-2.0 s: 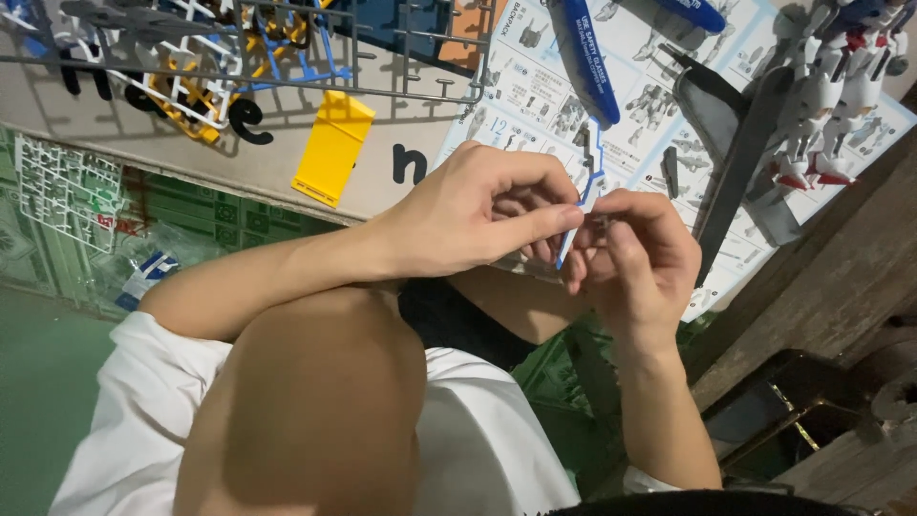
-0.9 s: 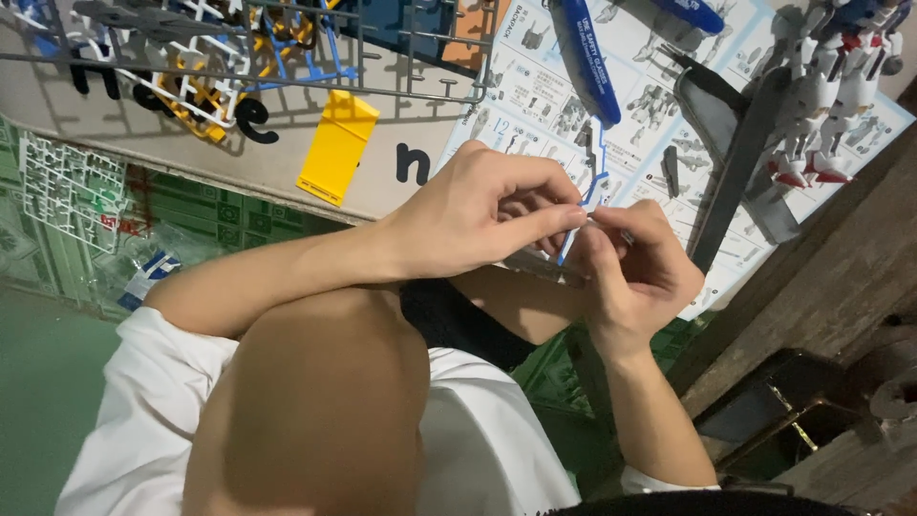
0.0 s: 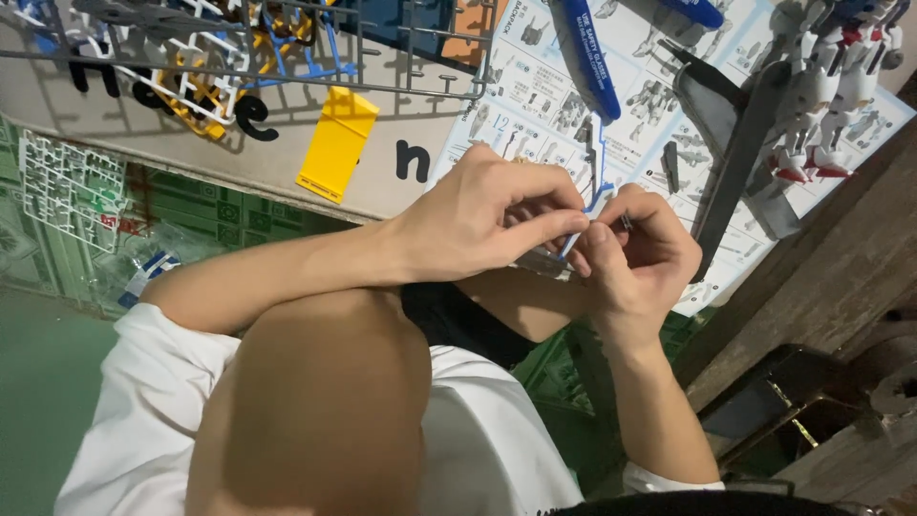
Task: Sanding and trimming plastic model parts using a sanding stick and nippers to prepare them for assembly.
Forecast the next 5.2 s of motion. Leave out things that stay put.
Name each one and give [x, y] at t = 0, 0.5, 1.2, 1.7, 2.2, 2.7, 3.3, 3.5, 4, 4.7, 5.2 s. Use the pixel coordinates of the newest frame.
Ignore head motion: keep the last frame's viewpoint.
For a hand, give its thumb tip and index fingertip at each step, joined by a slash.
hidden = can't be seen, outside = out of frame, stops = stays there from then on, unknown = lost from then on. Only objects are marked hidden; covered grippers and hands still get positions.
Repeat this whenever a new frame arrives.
blue and white angled model part: [585, 219] [550, 159] [563, 195] [600, 212] [601, 214] [600, 212] [596, 214] stops
small gray model part: [625, 224] [677, 215] [626, 203] [618, 218] [613, 224] [608, 218] [608, 220] [607, 222] stops
left hand: [576, 228]/[574, 230] [540, 173]/[541, 173] [546, 207]/[555, 190] [581, 226]/[592, 212] [587, 227]/[595, 216] [587, 223]/[599, 204] [585, 224]/[595, 209] [587, 224]/[599, 211] [589, 230]/[597, 213] stops
right hand: [592, 224]/[601, 224] [687, 224]/[677, 159] [626, 222]/[631, 202] [632, 229]/[616, 221] [631, 237]/[639, 229] [621, 229]/[618, 216] [612, 238]/[619, 227] [607, 240]/[620, 227] [605, 242]/[623, 231] [601, 245]/[619, 240] [597, 243]/[612, 238]

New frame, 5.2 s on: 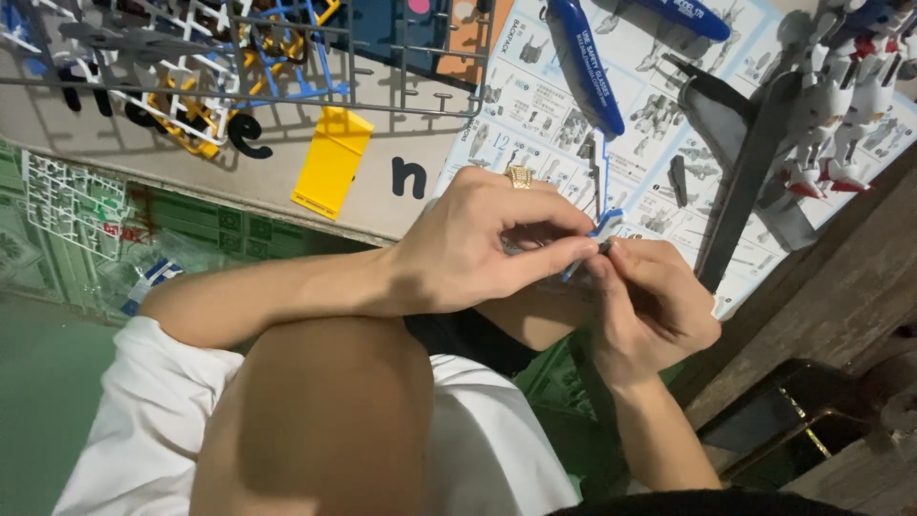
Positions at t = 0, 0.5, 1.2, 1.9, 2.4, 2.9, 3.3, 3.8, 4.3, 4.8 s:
right hand: [596, 261]/[611, 257] [592, 260]/[610, 252] [602, 261]/[623, 249] [598, 260]/[621, 244] [619, 256]/[647, 241] [629, 254]/[627, 242] [631, 247]/[628, 238] [623, 254]/[624, 235] [619, 259]/[622, 239] [605, 262]/[622, 251]

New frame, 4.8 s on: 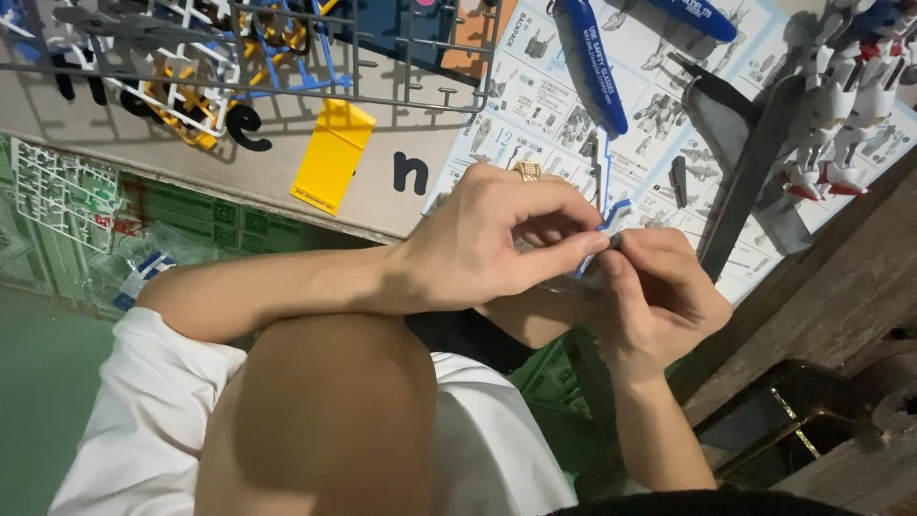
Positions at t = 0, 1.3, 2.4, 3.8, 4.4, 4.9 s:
right hand: [609, 260]/[626, 249] [608, 265]/[625, 258] [609, 253]/[624, 228] [616, 254]/[627, 237] [613, 256]/[623, 250] [617, 254]/[627, 242]

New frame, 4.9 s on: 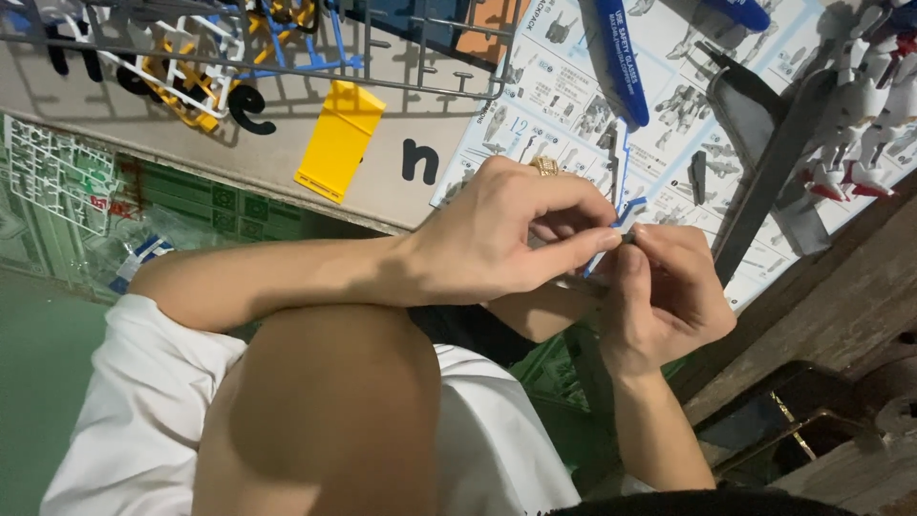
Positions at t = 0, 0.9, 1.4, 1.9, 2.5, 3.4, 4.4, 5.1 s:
blue and white angled model part: [613, 234] [608, 234] [602, 225] [606, 218] [605, 218] [599, 216] [604, 205] [601, 215]
small gray model part: [629, 238] [626, 236] [615, 225] [615, 220] [614, 221] [606, 218] [611, 208] [607, 220]
left hand: [604, 244]/[608, 235] [598, 241]/[605, 234] [595, 234]/[605, 225] [596, 225]/[605, 221] [593, 227]/[606, 215] [586, 220]/[608, 214] [588, 220]/[602, 204] [585, 221]/[603, 215]
right hand: [629, 251]/[639, 238] [625, 249]/[634, 242] [610, 240]/[624, 232] [610, 233]/[621, 227] [609, 232]/[617, 228] [600, 229]/[606, 233] [609, 227]/[623, 218] [600, 236]/[610, 235]

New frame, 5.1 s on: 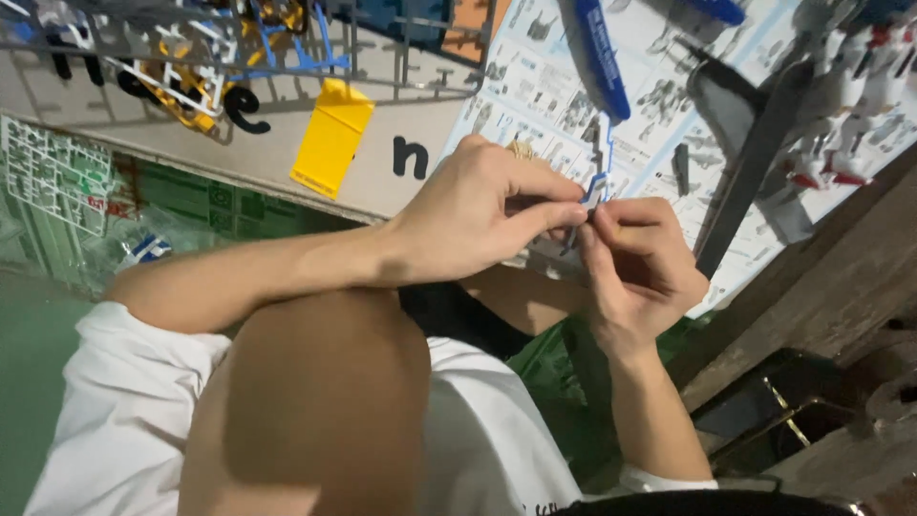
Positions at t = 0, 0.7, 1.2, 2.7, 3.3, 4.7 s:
blue and white angled model part: [585, 209] [591, 196] [582, 217] [581, 267] [571, 262] [580, 256]
left hand: [568, 214]/[586, 208] [572, 207]/[567, 202] [569, 227]/[581, 195] [579, 248]/[551, 266] [579, 232]/[540, 260] [566, 222]/[563, 251]
right hand: [586, 231]/[595, 229] [584, 221]/[607, 197] [604, 223]/[615, 201] [576, 259]/[547, 269] [573, 243]/[546, 260] [587, 234]/[559, 265]

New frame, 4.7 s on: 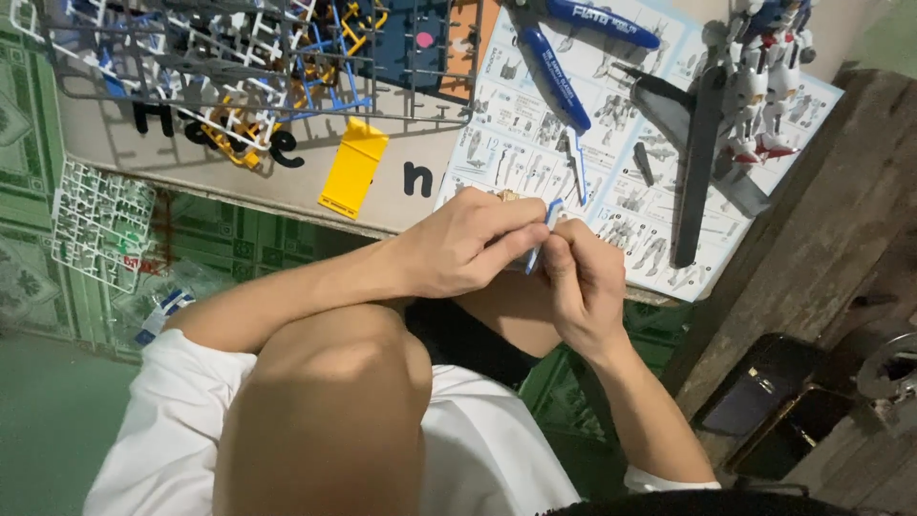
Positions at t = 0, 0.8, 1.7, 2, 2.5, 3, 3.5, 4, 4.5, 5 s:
blue and white angled model part: [543, 235] [511, 158] stops
blue and white angled model part: [577, 163] [577, 163] [588, 205] [576, 177] [573, 206] [574, 223] [578, 228] [577, 228] [576, 220] [573, 220]
small gray model part: [643, 162] [658, 174] [631, 230] [641, 219] [608, 210] [585, 221] [585, 229] [580, 232] [578, 221] [583, 214]
left hand: [536, 222]/[538, 249] [508, 158]/[471, 170] [596, 209]/[607, 192] [576, 188]/[573, 146] [562, 207]/[604, 148] [562, 221]/[583, 193] [565, 226]/[587, 198] [566, 227]/[586, 198] [562, 222]/[577, 200] [564, 219]/[570, 198]
right hand: [557, 236]/[539, 268] [642, 180]/[653, 165] [640, 228]/[614, 207] [650, 220]/[622, 197] [621, 229]/[603, 199] [593, 237]/[592, 221] [600, 236]/[590, 230] [595, 235]/[591, 231] [584, 234]/[591, 225] [600, 226]/[596, 215]

